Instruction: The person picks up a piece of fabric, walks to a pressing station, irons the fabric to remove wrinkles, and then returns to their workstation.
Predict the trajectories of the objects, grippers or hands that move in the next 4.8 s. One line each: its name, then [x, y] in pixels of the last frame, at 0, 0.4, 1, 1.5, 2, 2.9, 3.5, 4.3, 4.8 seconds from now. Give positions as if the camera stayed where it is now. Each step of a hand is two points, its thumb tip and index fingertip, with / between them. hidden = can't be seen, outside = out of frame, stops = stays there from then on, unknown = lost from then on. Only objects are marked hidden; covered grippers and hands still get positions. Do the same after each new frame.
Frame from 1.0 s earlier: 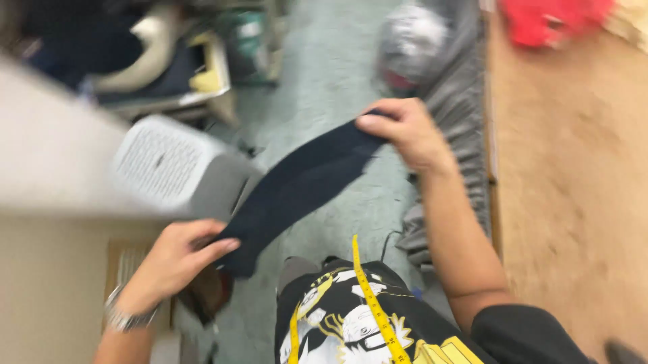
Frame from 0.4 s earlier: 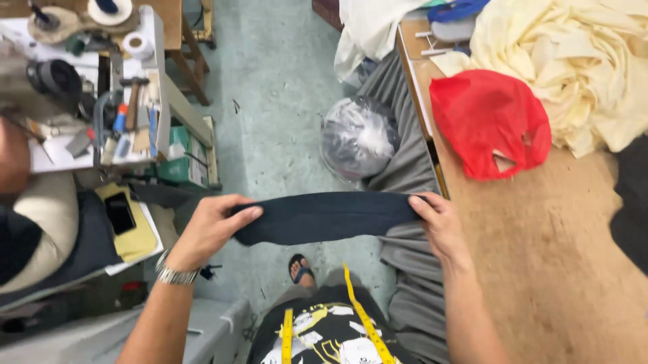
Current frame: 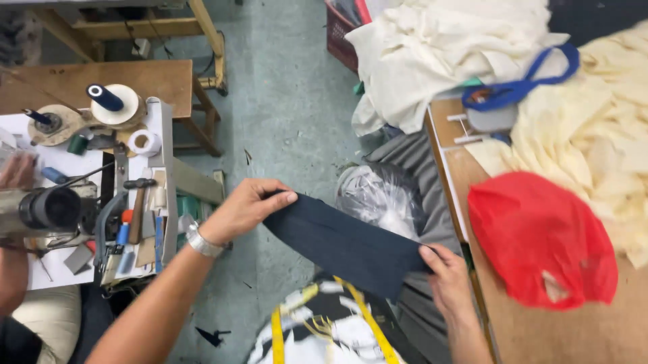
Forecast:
navy blue fabric strip: [344, 246] outside outside outside outside outside outside outside outside
left hand: [294, 195]/[296, 206] [178, 2]/[185, 8] outside outside outside outside outside outside outside
right hand: [424, 250]/[423, 248] [326, 23]/[330, 26] outside outside outside outside outside outside outside

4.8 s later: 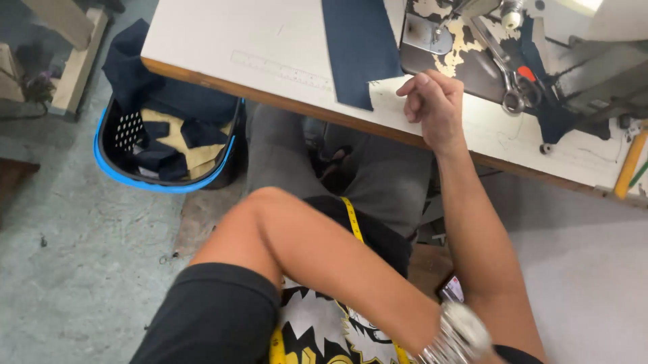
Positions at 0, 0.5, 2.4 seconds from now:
navy blue fabric strip: [360, 30] [360, 30] [343, 68]
right hand: [420, 76]/[398, 94] [391, 90]/[384, 102] [505, 128]/[511, 112]

